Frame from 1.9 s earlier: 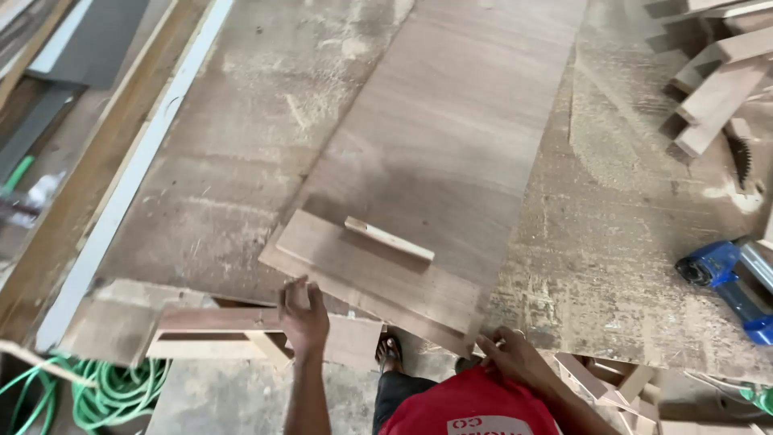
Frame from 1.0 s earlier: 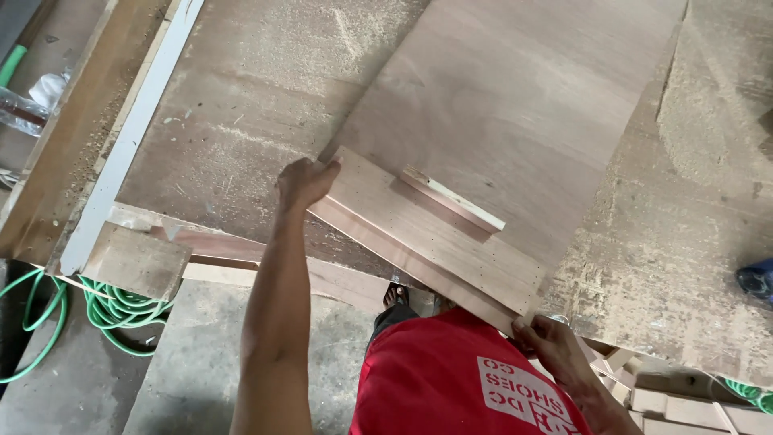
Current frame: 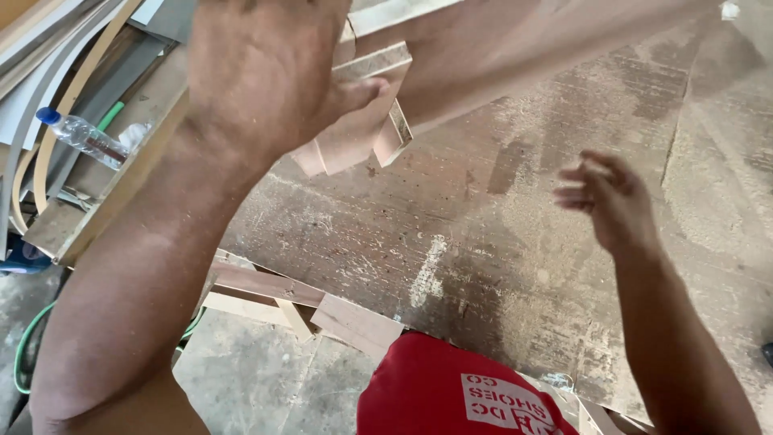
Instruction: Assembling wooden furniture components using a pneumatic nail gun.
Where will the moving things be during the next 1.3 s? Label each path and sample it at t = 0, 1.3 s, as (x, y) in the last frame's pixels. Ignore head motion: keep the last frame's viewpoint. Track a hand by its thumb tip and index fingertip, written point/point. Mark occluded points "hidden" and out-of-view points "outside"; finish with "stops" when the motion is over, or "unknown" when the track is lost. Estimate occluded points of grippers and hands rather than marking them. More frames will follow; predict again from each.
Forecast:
right hand: (583, 170)/(578, 157) (527, 217)/(523, 220)

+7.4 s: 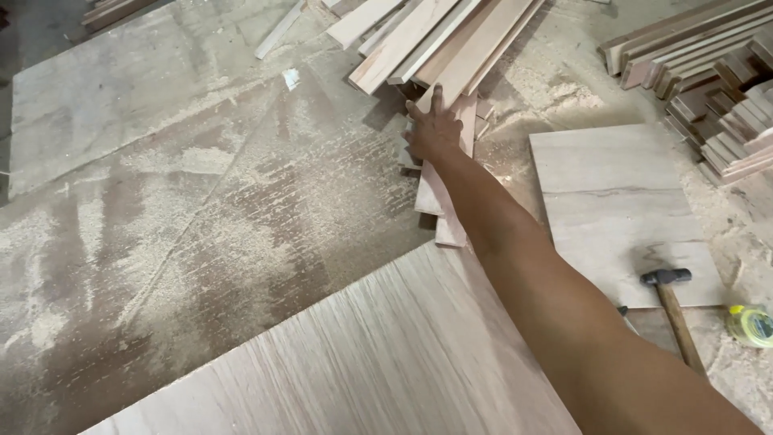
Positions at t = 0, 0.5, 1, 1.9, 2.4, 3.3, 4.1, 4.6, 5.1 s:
large plywood panel: (350, 369) (350, 369) (350, 369) (350, 369) (350, 369) (350, 369) (350, 369) outside outside
long wooden strip: (477, 46) (554, 41) (637, 284) outside outside outside outside outside outside
right hand: (407, 134)/(410, 104) (480, 139)/(487, 123) outside/(529, 394) unknown

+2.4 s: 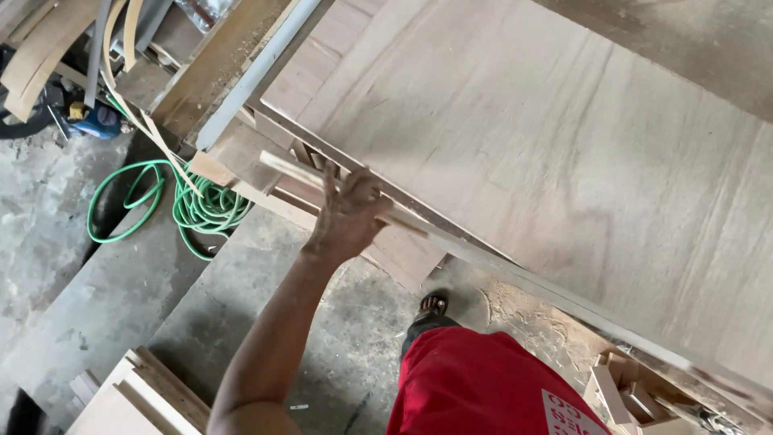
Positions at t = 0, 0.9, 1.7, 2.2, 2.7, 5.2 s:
large plywood panel: (556, 169) (556, 169) (556, 169) (563, 181) (558, 177) (598, 195)
long wooden strip: (519, 275) (488, 259) (552, 293) (541, 302) (575, 312) (563, 315)
left hand: (386, 222)/(396, 207) (375, 176)/(347, 158) (394, 198)/(366, 197) (486, 283)/(462, 257) (512, 264)/(473, 264) (494, 292)/(482, 256)

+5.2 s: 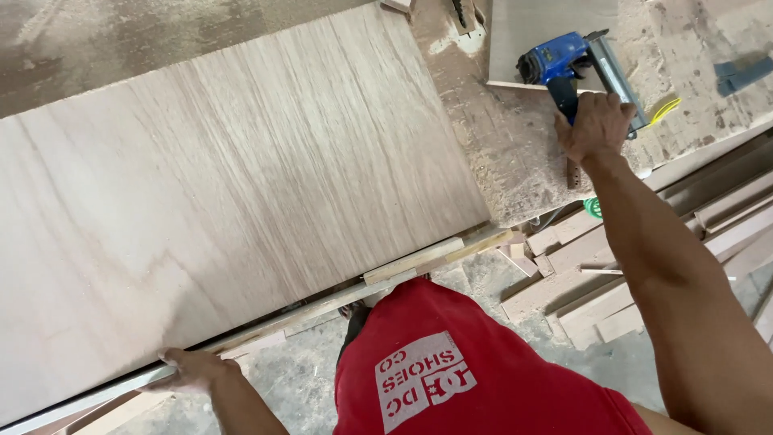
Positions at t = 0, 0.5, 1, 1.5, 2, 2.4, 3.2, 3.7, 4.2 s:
large plywood panel: (205, 205) (205, 205) (155, 227) (147, 235) (135, 239) (206, 227) (228, 213) (220, 207) (244, 194)
long wooden strip: (242, 338) (232, 341) (229, 336) (220, 346) (207, 358) (195, 366) (188, 364) (189, 361) (197, 358)
blue pneumatic nail gun: (577, 77) (557, 79) stops
left hand: (201, 368)/(158, 361) (220, 357)/(172, 351) (216, 364)/(172, 345) (203, 350)/(171, 345) (165, 359)/(154, 388) (158, 385)/(148, 393) (162, 384)/(147, 387) stops
right hand: (555, 116)/(579, 114) (458, 140)/(472, 150) (447, 147)/(463, 170) (453, 151)/(462, 168) (455, 150)/(468, 162) (441, 180)/(457, 195) (461, 151)/(479, 185) (463, 150)/(479, 181) (466, 153)/(484, 188)

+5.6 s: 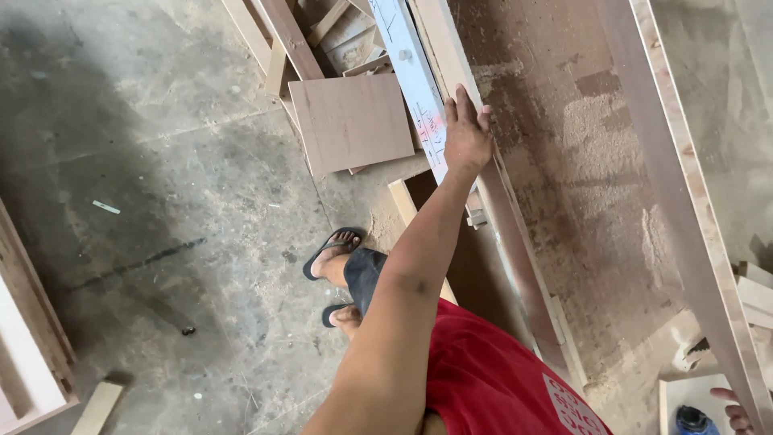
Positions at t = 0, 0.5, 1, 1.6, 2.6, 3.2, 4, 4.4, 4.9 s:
large plywood panel: hidden hidden hidden (627, 175) (561, 169) (553, 171) (612, 180) (623, 175) (600, 169)
long wooden strip: (473, 133) (474, 136) (474, 136) (469, 134) (472, 106) (466, 114) (469, 159) (464, 151) (457, 140)
left hand: (487, 107)/(460, 88) (488, 107)/(459, 88) (485, 106)/(456, 87) (482, 110)/(454, 91) (486, 56)/(455, 57) (493, 60)/(448, 52) (497, 58)/(463, 43) (500, 59)/(470, 48) (449, 58)/(437, 45)

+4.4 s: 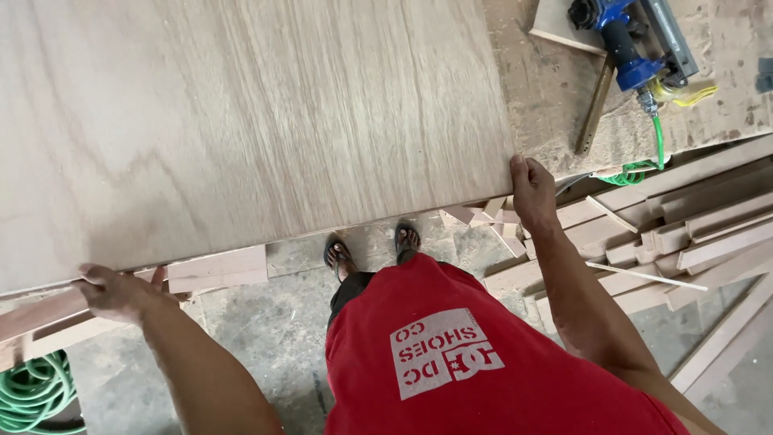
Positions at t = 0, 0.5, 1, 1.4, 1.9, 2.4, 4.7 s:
large plywood panel: (230, 121) (229, 121) (209, 166) (206, 160) (194, 133) (260, 104) (38, 263)
long wooden strip: (210, 256) (198, 260) (187, 263) (179, 264) hidden hidden (76, 325)
blue pneumatic nail gun: (632, 40) (632, 40) (632, 40) (632, 40) (632, 40) (632, 40) (225, 226)
left hand: (77, 270)/(74, 276) (94, 281)/(82, 280) (105, 270)/(97, 277) (94, 274)/(92, 281) (128, 266)/(107, 270) (82, 273)/(102, 263) (18, 321)/(8, 330)
right hand: (517, 156)/(522, 182) (520, 158)/(523, 182) (531, 151)/(530, 176) (526, 154)/(532, 190) (524, 182)/(523, 186) (539, 177)/(527, 173) (183, 186)/(230, 166)

